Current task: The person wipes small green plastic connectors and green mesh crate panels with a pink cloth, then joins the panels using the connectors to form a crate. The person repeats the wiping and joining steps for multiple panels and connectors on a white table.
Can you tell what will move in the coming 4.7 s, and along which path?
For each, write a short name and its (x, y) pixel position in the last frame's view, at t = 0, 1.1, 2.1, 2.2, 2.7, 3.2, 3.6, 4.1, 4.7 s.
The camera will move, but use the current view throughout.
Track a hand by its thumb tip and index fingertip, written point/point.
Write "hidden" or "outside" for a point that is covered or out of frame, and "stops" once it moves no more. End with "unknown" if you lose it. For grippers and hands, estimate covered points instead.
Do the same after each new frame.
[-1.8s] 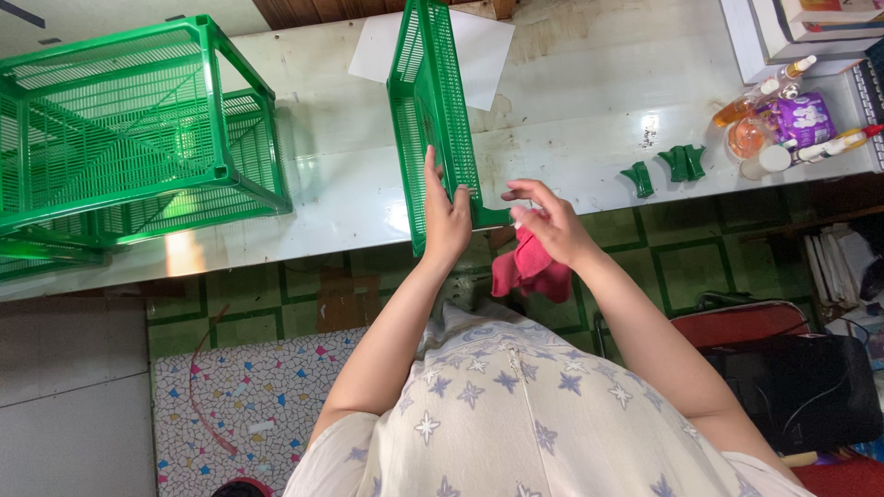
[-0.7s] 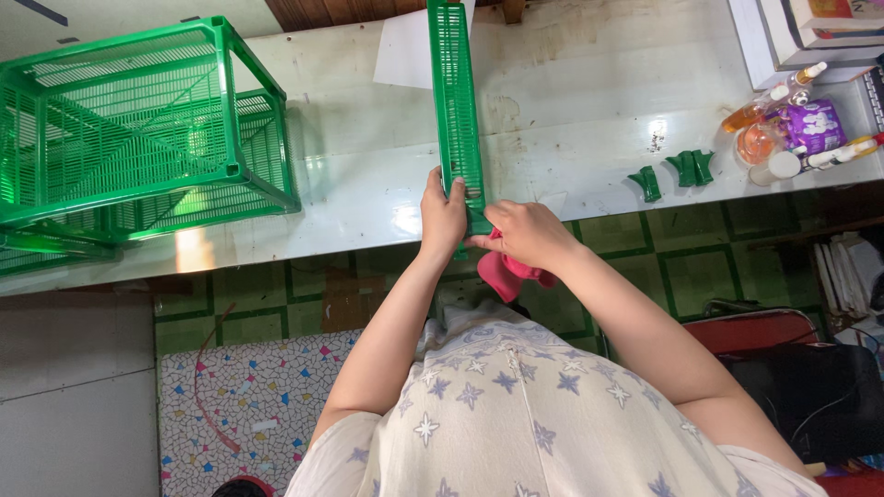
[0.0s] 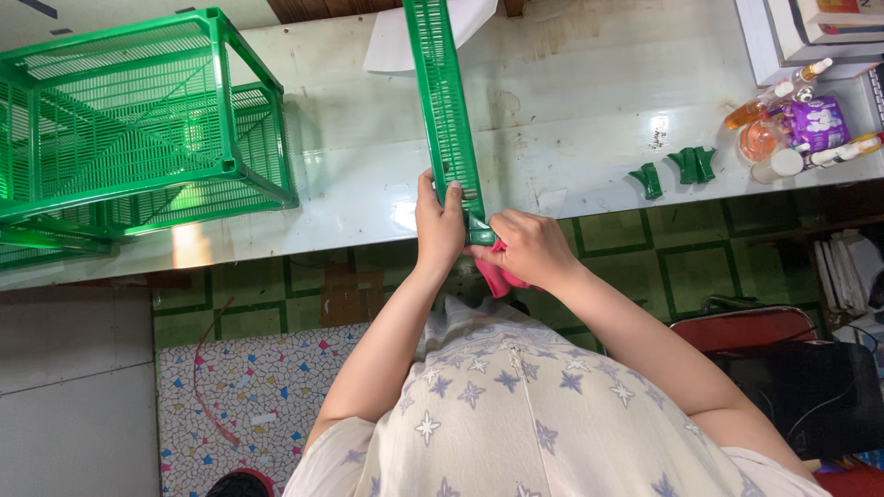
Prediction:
green mesh crate tray: (443, 110) (413, 117) (412, 137) stops
pink cloth: (499, 273) (522, 267) (541, 269) (541, 270) (536, 275) (547, 265) (552, 225) (524, 248) (525, 244)
small green plastic connector: (479, 232) (529, 212) (547, 197) (546, 198) (541, 205) (524, 186) (540, 184) (527, 177) (520, 185)
left hand: (456, 185)/(448, 171) (442, 178)/(416, 145) (467, 215)/(446, 181) (465, 216)/(443, 182) (523, 205)/(546, 202) (518, 190)/(525, 173) (534, 206)/(538, 184) (528, 194)/(526, 179) (519, 186)/(521, 182)
right hand: (469, 257)/(504, 238) (521, 227)/(544, 223) (547, 218)/(555, 201) (549, 217)/(551, 206) (555, 212)/(540, 211) (565, 200)/(569, 206) (565, 197)/(564, 177) (527, 224)/(535, 193) (539, 221)/(545, 207)

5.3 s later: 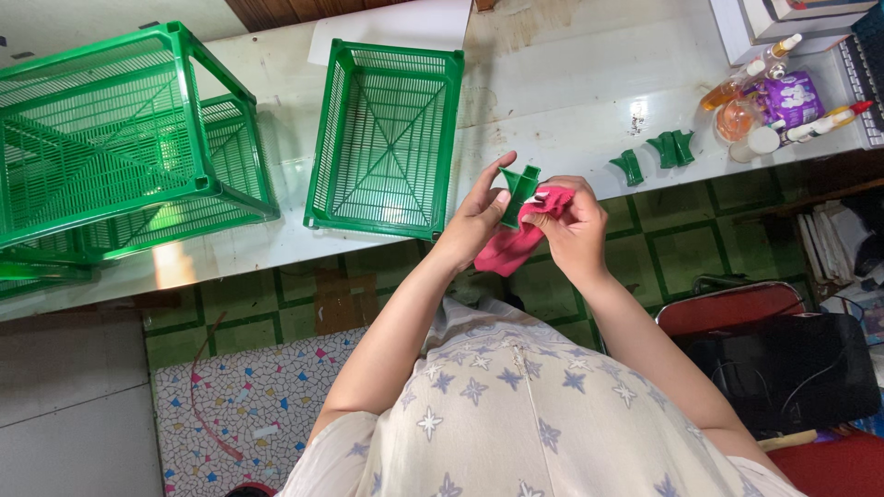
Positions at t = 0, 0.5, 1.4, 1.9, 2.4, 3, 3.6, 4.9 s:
pink cloth: (519, 235) (549, 209) (534, 249) (557, 204) (515, 241) (515, 249) (516, 257) (484, 259)
small green plastic connector: (519, 195) (521, 209) (512, 234) (514, 208) (511, 204) (515, 224) (510, 233) (480, 192)
left hand: (509, 193)/(512, 153) (510, 206)/(516, 170) (505, 220)/(525, 196) (516, 208)/(515, 187) (516, 224)/(506, 190) (509, 227)/(515, 202) (511, 238)/(517, 206) (477, 197)/(467, 174)
right hand: (523, 214)/(542, 192) (561, 176)/(571, 161) (535, 239)/(536, 214) (581, 177)/(576, 168) (529, 216)/(529, 191) (539, 206)/(534, 197) (535, 223)/(535, 211) (512, 244)/(508, 224)

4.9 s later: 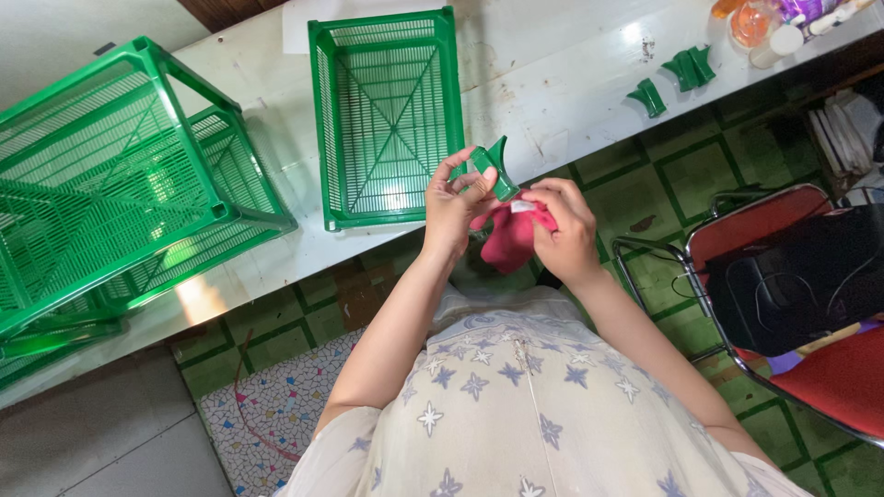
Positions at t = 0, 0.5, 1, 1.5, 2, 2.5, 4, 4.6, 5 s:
pink cloth: (511, 237) (595, 230) (652, 168) (633, 141) (641, 142) (663, 128) (652, 122) (556, 54) (462, 141)
small green plastic connector: (493, 168) (598, 156) (673, 95) (641, 80) (639, 76) (626, 82) (689, 77) stops
small green plastic connector: (648, 97) (648, 97) (648, 97) (648, 97) (630, 78) (616, 82) (675, 83) stops
pair of green plastic connectors: (689, 68) (689, 68) (689, 68) (689, 68) (667, 54) (678, 66) (740, 55) stops
left hand: (491, 174)/(475, 152) (593, 171)/(562, 148) (619, 132)/(592, 106) (601, 138)/(588, 95) (611, 135)/(626, 97) (607, 129)/(616, 104) (491, 133)/(452, 110) (414, 201)/(387, 210) (416, 188)/(394, 198)
right hand: (537, 216)/(530, 196) (586, 199)/(607, 175) (656, 133)/(668, 131) (623, 116)/(637, 112) (653, 115)/(641, 82) (676, 114)/(658, 89) (676, 123)/(679, 92) (593, 47)/outside (486, 140)/(480, 114)

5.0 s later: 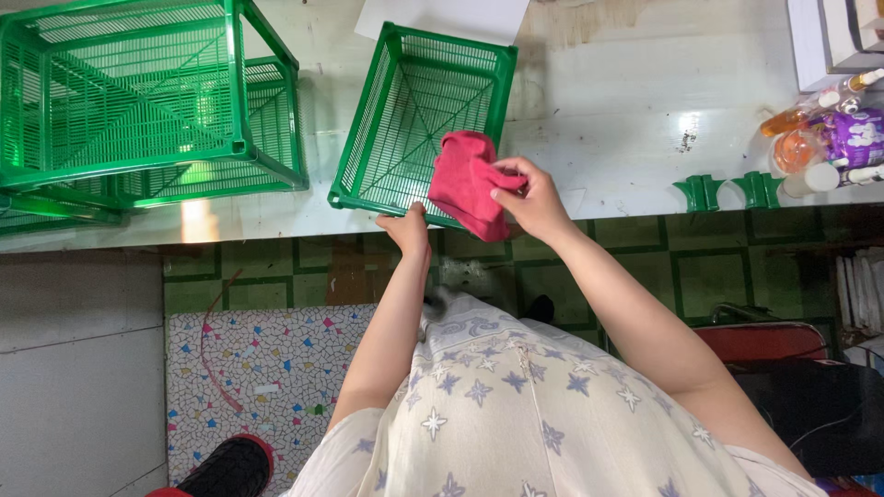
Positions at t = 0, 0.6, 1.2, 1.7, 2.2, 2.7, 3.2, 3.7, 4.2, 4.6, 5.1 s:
green mesh crate tray: (425, 127) (480, 157) (512, 156) (480, 156) (519, 163) (549, 169) (541, 172) (575, 190) (576, 199) (585, 209) (543, 186)
pink cloth: (468, 182) (481, 207) (505, 199) (567, 175) (540, 215) (498, 208) (581, 152) (501, 178) (510, 116) (528, 126) (585, 108)
left hand: (419, 206)/(395, 208) (418, 208)/(409, 180) (422, 199)/(425, 172) (391, 187)/(392, 185) (429, 192)/(431, 164) (453, 203)/(459, 166) (445, 204)/(454, 173) (461, 215)/(470, 186) (462, 217)/(473, 174) (465, 223)/(482, 182) (422, 217)/(439, 176)
right hand: (491, 189)/(493, 164) (486, 256)/(470, 236) (481, 283)/(470, 238) (576, 212)/(549, 197) (528, 257)/(517, 218) (518, 215)/(495, 189) (538, 186)/(580, 122) (484, 217)/(484, 171) (481, 174)/(480, 101) (495, 150)/(480, 89) (557, 130)/(568, 66)

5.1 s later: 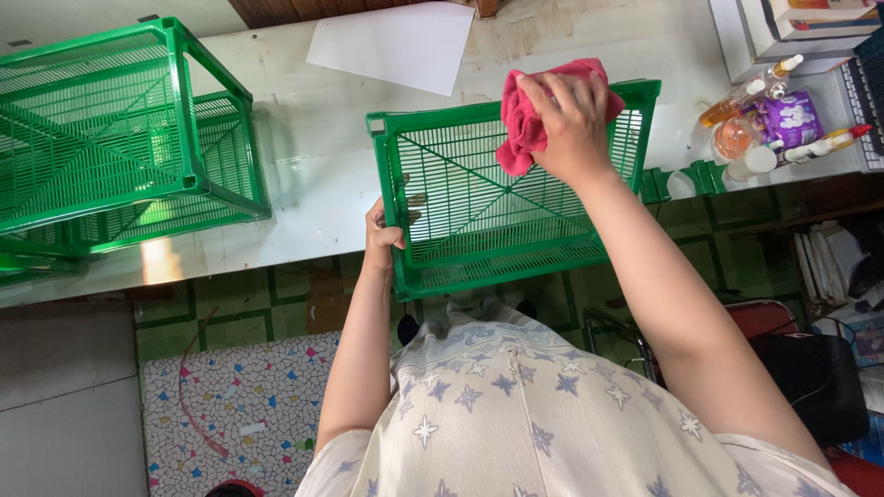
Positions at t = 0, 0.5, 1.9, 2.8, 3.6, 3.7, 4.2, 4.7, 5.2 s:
green mesh crate tray: (511, 193) (511, 190) (476, 201) (460, 155) (495, 178) (499, 180) (495, 171) (504, 175) (513, 183)
pink cloth: (541, 116) (555, 132) (587, 103) (549, 147) (498, 244) (506, 253) (508, 234) (510, 188) (521, 196)
left hand: (396, 236)/(408, 194) (402, 215)/(359, 152) (365, 210)/(363, 166) (354, 199)/(342, 195) (414, 187)/(404, 149) (416, 189)/(406, 150) (412, 188)/(403, 164) (414, 193)/(405, 171) (424, 190)/(415, 155)
right hand: (517, 139)/(519, 77) (545, 129)/(565, 106) (589, 121)/(614, 80) (559, 187)/(568, 134) (507, 189)/(511, 165) (490, 206)/(505, 170) (518, 194)/(515, 181) (487, 251)/(473, 237) (484, 219)/(488, 206)

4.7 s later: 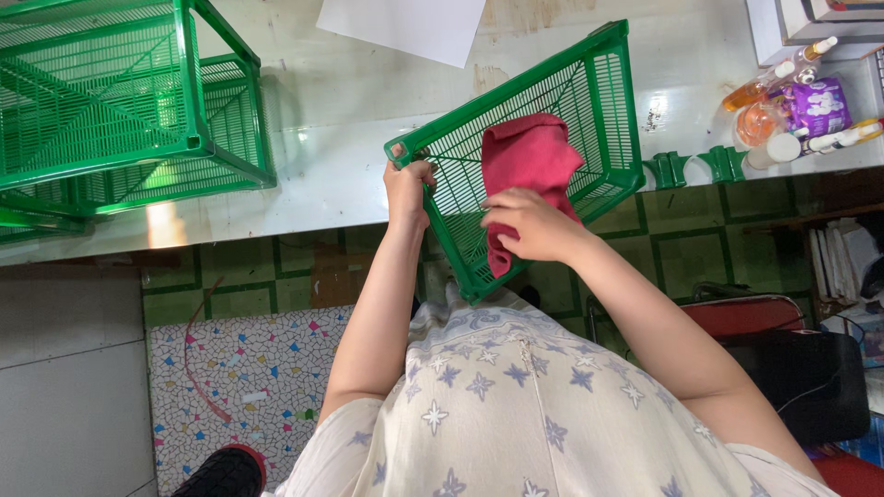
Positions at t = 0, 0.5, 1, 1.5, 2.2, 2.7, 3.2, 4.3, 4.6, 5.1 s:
green mesh crate tray: (522, 159) (531, 167) (537, 178) (544, 182) (549, 180) (545, 186) (529, 218) (535, 205) (504, 187) (487, 175)
pink cloth: (528, 173) (540, 181) (537, 221) (543, 220) (552, 216) (549, 211) (521, 231) (526, 212) (547, 182) (577, 171)
left hand: (428, 172)/(419, 149) (439, 170)/(432, 133) (467, 163)/(454, 128) (476, 159)/(463, 129) (482, 156)/(468, 124) (480, 152)/(467, 125) (478, 184)/(476, 115) (467, 186)/(461, 114) (428, 179)/(410, 109) (391, 179)/(381, 118)
right hand: (500, 236)/(486, 221) (500, 203)/(505, 189) (483, 168)/(492, 163) (462, 164)/(472, 139) (478, 163)/(463, 156) (464, 151)/(471, 136) (482, 139)/(487, 122) (507, 121)/(519, 109) (587, 89)/(603, 65) (673, 85)/(670, 83)

